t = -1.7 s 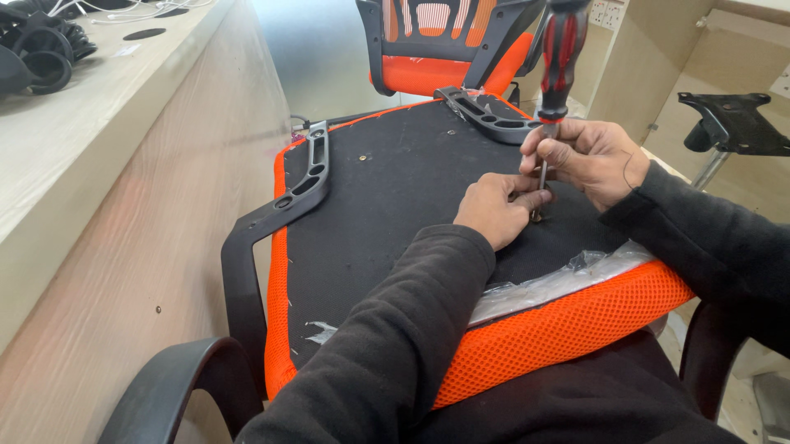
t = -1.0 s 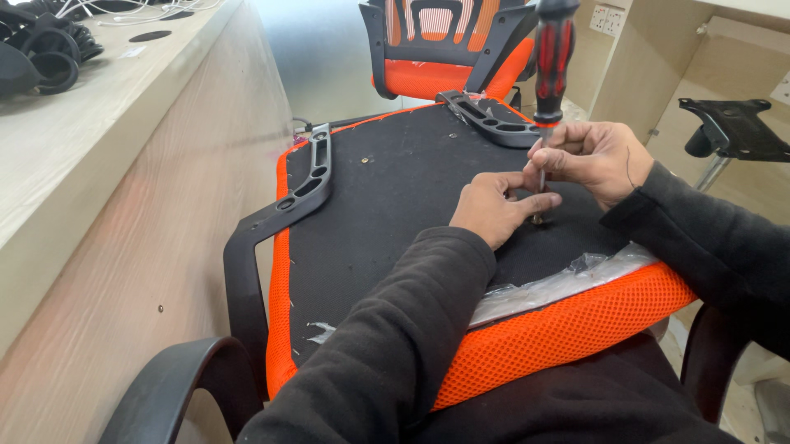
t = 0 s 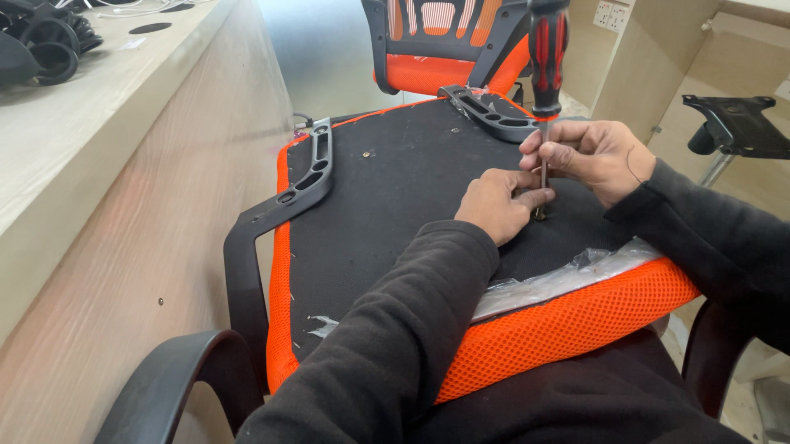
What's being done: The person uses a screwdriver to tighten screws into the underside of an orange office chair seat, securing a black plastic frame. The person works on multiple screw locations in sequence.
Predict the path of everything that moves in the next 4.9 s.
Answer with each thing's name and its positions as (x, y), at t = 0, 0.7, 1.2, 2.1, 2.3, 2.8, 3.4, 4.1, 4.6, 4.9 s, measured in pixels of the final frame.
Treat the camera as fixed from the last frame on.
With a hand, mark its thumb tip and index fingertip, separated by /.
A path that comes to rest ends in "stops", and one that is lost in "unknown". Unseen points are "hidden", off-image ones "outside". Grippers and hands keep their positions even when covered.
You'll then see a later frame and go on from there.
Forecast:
red and black screwdriver: (546, 99) (547, 100) (558, 100) (554, 99) (558, 98) (565, 99) (558, 99) (559, 100) (546, 98) (556, 98)

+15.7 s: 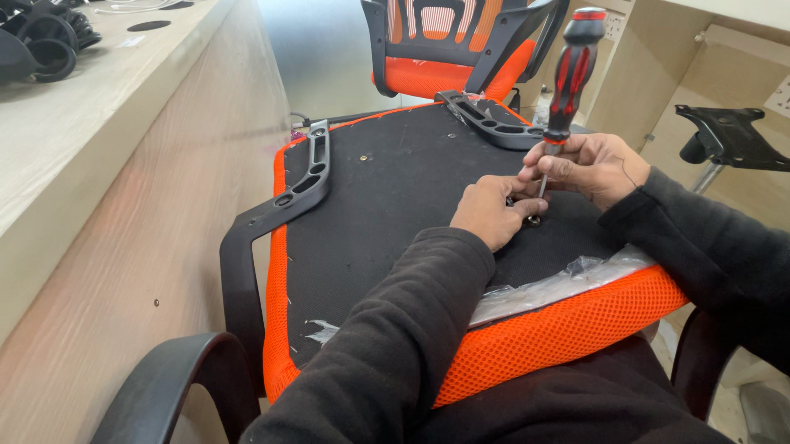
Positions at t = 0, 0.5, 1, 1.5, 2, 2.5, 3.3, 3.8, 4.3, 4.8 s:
right hand: (550, 165)/(538, 161) (547, 171)/(537, 166) (551, 168)/(539, 163) (550, 172)/(542, 168) (551, 169)/(542, 168) (555, 165)/(535, 167) (549, 168)/(533, 172) (548, 170)/(538, 168) (539, 172)/(535, 169) (549, 145)/(539, 134)

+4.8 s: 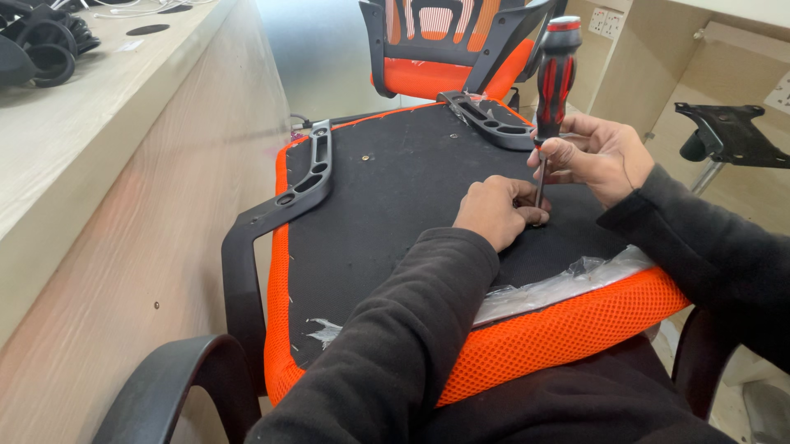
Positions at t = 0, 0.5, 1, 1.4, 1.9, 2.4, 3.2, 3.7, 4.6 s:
red and black screwdriver: (548, 121) (475, 166) (454, 201) (445, 202) (472, 198) stops
small metal screw: hidden hidden hidden (363, 227) hidden hidden (421, 265) (420, 264) (419, 258)
left hand: (545, 219)/(546, 207) (454, 205)/(446, 199) (383, 229)/(378, 197) (373, 231)/(373, 193) (374, 232)/(355, 184) (399, 258)/(372, 171) (396, 271)/(397, 255) (411, 270)/(409, 251) (391, 257)/(403, 239)
right hand: (552, 145)/(541, 134) (496, 173)/(481, 155) (457, 216)/(445, 190) (422, 222)/(412, 194) (401, 214)/(384, 199) (404, 246)/(392, 241) (421, 259)/(414, 253) (421, 261)/(411, 251) (420, 271)/(411, 261)

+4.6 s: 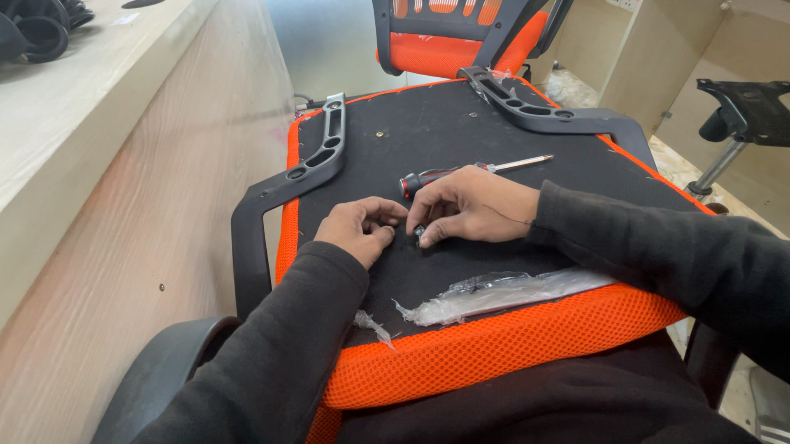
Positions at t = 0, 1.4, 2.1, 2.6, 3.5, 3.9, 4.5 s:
small metal screw: (420, 233) (405, 254) (417, 229) stops
right hand: (420, 246)/(411, 236) (415, 257)/(402, 250) (422, 239)/(416, 237) (422, 246)/(421, 238) (420, 257)/(409, 233) (420, 256)/(409, 241) (421, 259)/(424, 239)

